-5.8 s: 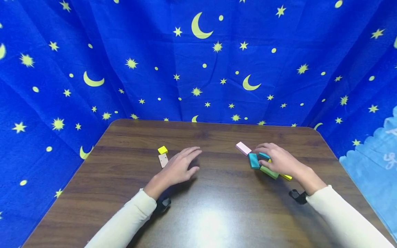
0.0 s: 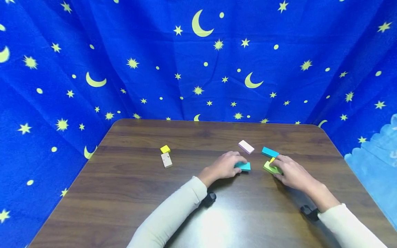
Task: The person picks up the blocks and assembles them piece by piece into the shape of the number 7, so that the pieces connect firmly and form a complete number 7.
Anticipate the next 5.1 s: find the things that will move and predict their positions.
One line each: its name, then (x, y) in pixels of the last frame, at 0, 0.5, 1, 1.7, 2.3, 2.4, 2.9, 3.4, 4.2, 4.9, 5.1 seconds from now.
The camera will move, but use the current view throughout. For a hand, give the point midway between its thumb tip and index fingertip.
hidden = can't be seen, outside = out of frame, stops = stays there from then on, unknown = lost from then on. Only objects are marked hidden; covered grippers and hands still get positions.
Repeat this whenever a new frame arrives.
teal rectangular block: (243, 166) (226, 165) (215, 168) (202, 177) (202, 181) (202, 181) (204, 181) stops
light green rectangular block: (272, 169) (272, 169) (272, 169) (272, 169) (272, 169) (272, 169) (272, 169) (271, 169) (267, 171) (265, 172) (264, 171)
left hand: (243, 166) (227, 166) (217, 169) (203, 178) (201, 181) (201, 182) (203, 183) stops
right hand: (271, 171) (271, 171) (271, 171) (271, 171) (271, 171) (271, 171) (271, 171) (271, 171) (268, 171) (262, 170) (261, 169)

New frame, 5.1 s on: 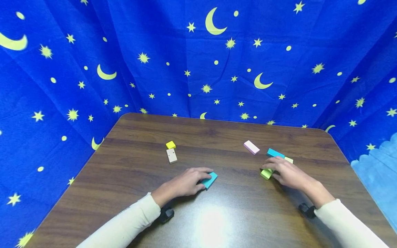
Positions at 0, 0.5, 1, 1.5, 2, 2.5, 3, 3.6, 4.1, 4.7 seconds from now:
light green rectangular block: (269, 172) (267, 171) (263, 168) (255, 161) (244, 155) (235, 155) (233, 158) (229, 161) (225, 165) (221, 168)
right hand: (266, 170) (264, 169) (259, 167) (253, 161) (242, 154) (233, 155) (230, 159) (227, 161) (221, 165) (218, 170)

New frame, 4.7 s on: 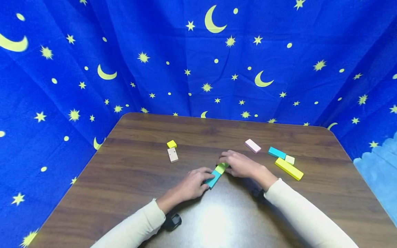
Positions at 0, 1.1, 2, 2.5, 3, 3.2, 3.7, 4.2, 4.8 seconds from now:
right hand: (219, 168) (221, 167) (222, 168) (222, 168) (234, 159) (245, 151) (254, 145) stops

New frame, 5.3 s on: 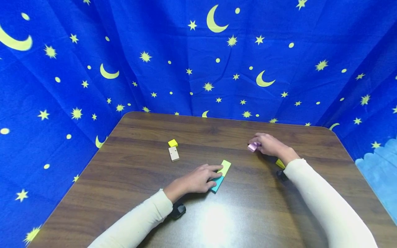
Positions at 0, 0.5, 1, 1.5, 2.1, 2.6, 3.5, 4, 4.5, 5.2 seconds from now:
pink rectangular block: (254, 145) (252, 144) (241, 147) (234, 152) (230, 156) stops
right hand: (253, 145) (250, 144) (240, 147) (231, 152) (226, 158) (227, 158) (227, 159) (227, 159) (227, 159) (234, 154)

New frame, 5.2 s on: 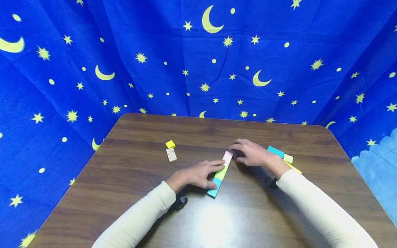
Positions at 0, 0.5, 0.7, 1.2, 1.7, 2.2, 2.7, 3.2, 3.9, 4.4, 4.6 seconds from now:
long yellow block: (289, 166) (289, 166) (289, 166) (289, 166) (287, 168) (288, 167) (288, 168) (287, 168) (280, 159) (270, 141) (266, 140)
right hand: (232, 154) (257, 149) (263, 150) (279, 160) (281, 168) (283, 166) (283, 167) (282, 167) (275, 157) (266, 140) (261, 139)

